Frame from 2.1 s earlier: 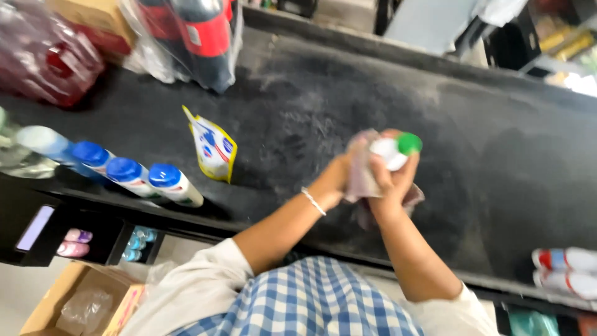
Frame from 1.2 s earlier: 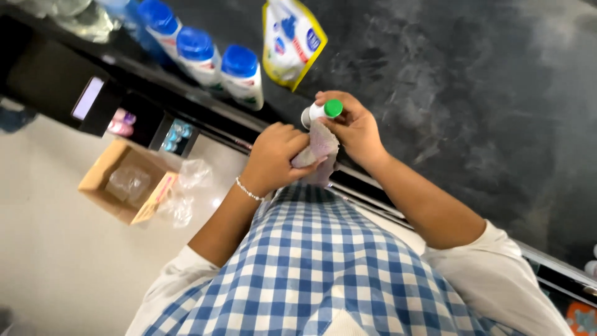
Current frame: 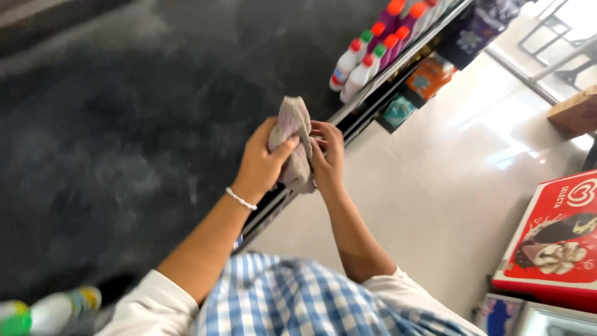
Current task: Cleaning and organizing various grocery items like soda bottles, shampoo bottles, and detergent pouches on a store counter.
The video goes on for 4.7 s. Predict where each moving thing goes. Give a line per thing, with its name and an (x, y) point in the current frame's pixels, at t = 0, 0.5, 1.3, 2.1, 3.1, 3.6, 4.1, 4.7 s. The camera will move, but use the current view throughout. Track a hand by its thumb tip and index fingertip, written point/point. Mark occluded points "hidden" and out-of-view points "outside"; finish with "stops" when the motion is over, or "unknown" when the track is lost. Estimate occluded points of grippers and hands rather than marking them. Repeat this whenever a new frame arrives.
gray and purple cloth: (293, 142) (315, 153) (188, 172) (155, 193) (139, 200) (99, 186) (32, 230) (52, 269)
small white bottle with red cap: (356, 80) (381, 96) hidden (202, 175) (187, 167) (163, 196) (132, 232) (20, 301)
small white bottle with red cap: (345, 65) (376, 73) hidden (186, 180) (163, 157) hidden hidden (122, 184)
left hand: (296, 141)/(290, 126) (309, 140)/(309, 133) (187, 167)/(176, 159) (148, 190)/(140, 182) (126, 196)/(120, 186) (157, 232)/(93, 197) (50, 254)/outside (67, 276)/(71, 248)
right hand: (309, 141)/(309, 123) (369, 69)/(396, 52) (200, 146)/(186, 131) (192, 192)/(172, 170) (174, 175)/(170, 164) (163, 218)/(152, 187) (116, 246)/(94, 224) (28, 306)/(16, 275)

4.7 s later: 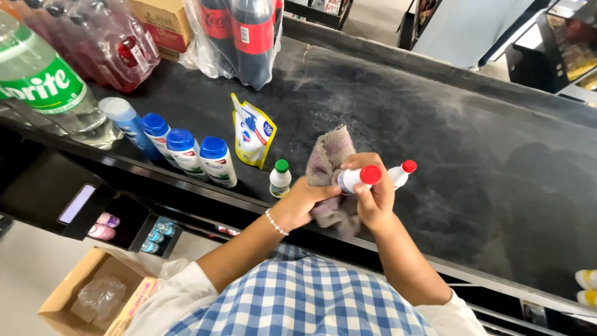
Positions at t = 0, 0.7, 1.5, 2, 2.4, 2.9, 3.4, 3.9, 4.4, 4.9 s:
gray and purple cloth: (331, 177) (286, 149) (300, 144) (370, 141) (443, 224) (457, 187) (381, 202) (382, 200) (380, 214) (379, 201)
small white bottle with red cap: (354, 179) (331, 194) hidden hidden (319, 194) stops
small white bottle with red cap: (399, 175) (399, 175) (399, 175) (418, 192) (417, 183) (417, 169) (416, 154) (405, 169) (409, 188) (409, 184)
left hand: (336, 187)/(344, 177) (287, 158)/(296, 141) (259, 123)/(291, 117) (335, 139)/(359, 118) (439, 226)/(416, 212) (440, 216)/(472, 195) (397, 197)/(400, 175) (389, 205)/(387, 174) (383, 220)/(391, 190) (380, 211)/(379, 175)
right hand: (363, 185)/(356, 167) (333, 187)/(332, 175) (392, 198)/(408, 171) (398, 207)/(415, 184) (389, 228)/(406, 208) (466, 202)/(441, 168) (423, 163)/(419, 142) (418, 162)/(421, 149) (430, 165)/(436, 171) (405, 176)/(419, 180)

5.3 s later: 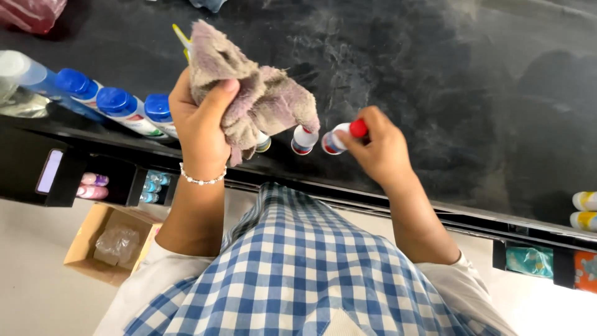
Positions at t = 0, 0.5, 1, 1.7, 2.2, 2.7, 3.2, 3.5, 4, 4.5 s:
gray and purple cloth: (247, 91) (332, 99) (502, 188) (543, 219) (539, 221) (549, 169) (488, 189) (468, 194) (401, 153) (396, 157)
small white bottle with green cap: (585, 201) (585, 201) (585, 201) (585, 201) (596, 192) (515, 176) (468, 187) (464, 183) (403, 115) (404, 130)
small white bottle with green cap: (584, 221) (584, 221) (584, 221) outside outside (530, 204) (499, 216) (485, 214) (431, 147) (415, 146)
left hand: (230, 82)/(227, 67) (329, 104)/(327, 84) (508, 194)/(525, 174) (539, 219)/(535, 210) (537, 218)/(529, 210) (550, 163)/(559, 146) (493, 220)/(514, 180) (476, 219)/(495, 182) (418, 153)/(416, 113) (412, 171)/(419, 131)
right hand: (339, 134)/(359, 125) (338, 151)/(354, 129) (467, 194)/(482, 176) outside outside (564, 183)/(595, 179) (522, 204)/(548, 188) (529, 196)/(549, 181) (449, 126)/(452, 125) (428, 135)/(457, 111)

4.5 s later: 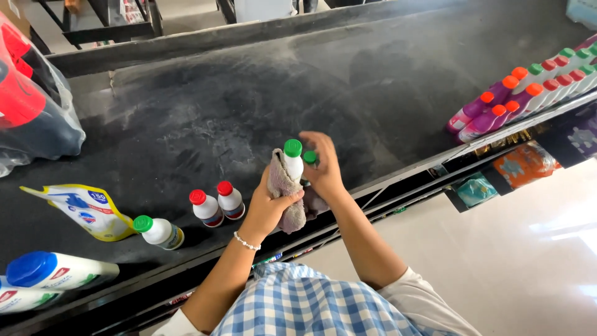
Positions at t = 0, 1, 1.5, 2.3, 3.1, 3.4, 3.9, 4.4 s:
gray and purple cloth: (285, 191) (270, 214) (243, 239) (254, 219) (257, 217) (263, 229) (265, 228) (269, 219)
small white bottle with green cap: (292, 163) (300, 156) (275, 182) hidden hidden hidden hidden hidden
left hand: (301, 194)/(288, 163) (276, 213)/(255, 176) (256, 239)/(222, 196) (255, 225)/(237, 186) (249, 219)/(244, 192) (252, 227)/(243, 217) (263, 226)/(247, 211) (260, 226)/(258, 197)
right hand: (297, 161)/(301, 135) (293, 177)/(276, 155) (262, 207)/(261, 192) (256, 220)/(248, 192) (251, 217)/(245, 191) (256, 216)/(252, 207) (251, 230)/(243, 207) (258, 214)/(259, 192)

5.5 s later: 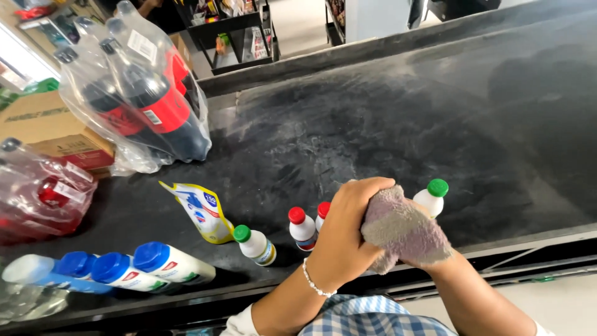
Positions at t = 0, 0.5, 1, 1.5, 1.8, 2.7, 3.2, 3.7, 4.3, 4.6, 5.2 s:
gray and purple cloth: (401, 230) (379, 237) (385, 242) (267, 185) (294, 185) (405, 204) (353, 243) (302, 231) (281, 219) (256, 222) (275, 214)
small white bottle with green cap: hidden (431, 200) (391, 178) (374, 194) (367, 200) (363, 204) stops
small white bottle with green cap: (429, 200) (429, 200) (429, 200) (429, 200) (429, 200) (424, 235) (395, 216) (365, 197) (326, 156) (314, 166) hidden
left hand: (387, 237)/(386, 187) (371, 213)/(380, 182) (374, 206)/(385, 206) (246, 181)/(251, 161) (284, 186)/(286, 168) (418, 239)/(413, 201) (354, 248)/(355, 231) (288, 220)/(284, 195) (280, 214)/(279, 189) (253, 213)/(252, 190) (274, 206)/(272, 193)
right hand: (378, 244)/(378, 212) (429, 227)/(415, 181) (378, 197)/(383, 162) (376, 194)/(371, 180) (369, 196)/(365, 184) (405, 255)/(405, 212) (368, 264)/(343, 221) (352, 225)/(336, 196) (306, 185)/(304, 143) (306, 185)/(291, 163) (304, 196)/(291, 188)

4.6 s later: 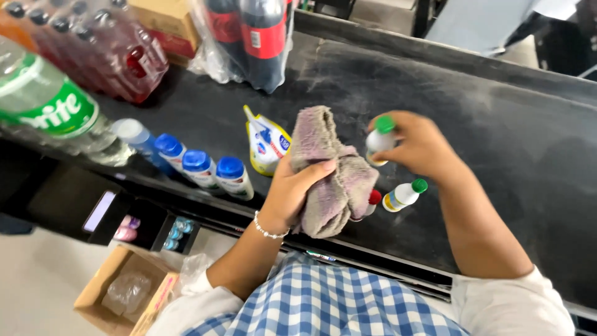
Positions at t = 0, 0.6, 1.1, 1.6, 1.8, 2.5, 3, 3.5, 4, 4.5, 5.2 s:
gray and purple cloth: (328, 174) (343, 173) (412, 205) (525, 286) (555, 307) (594, 307) (590, 297) (585, 299) (513, 279) (446, 267) (429, 273)
small white bottle with green cap: (380, 141) hidden hidden (314, 162) stops
small purple bottle with orange cap: outside outside outside outside outside outside outside outside (546, 248) (468, 228) (459, 232)
small purple bottle with orange cap: outside outside outside outside outside outside outside outside outside (493, 251) (488, 258)
small purple bottle with orange cap: hidden hidden hidden hidden outside outside outside outside outside (520, 250) (518, 244)
left hand: (332, 164)/(336, 140) (346, 166)/(348, 152) (416, 203)/(418, 189) (550, 265)/(558, 267) (586, 292)/(593, 280) outside outside outside (555, 271)/(556, 246) (477, 248)/(472, 212) (467, 260)/(466, 221)
right hand: (376, 158)/(371, 128) (359, 166)/(350, 152) (433, 180)/(430, 161) (537, 316)/(540, 305) outside/(578, 332) outside outside outside (570, 255)/(583, 243) (461, 231)/(468, 217) (464, 236)/(483, 209)

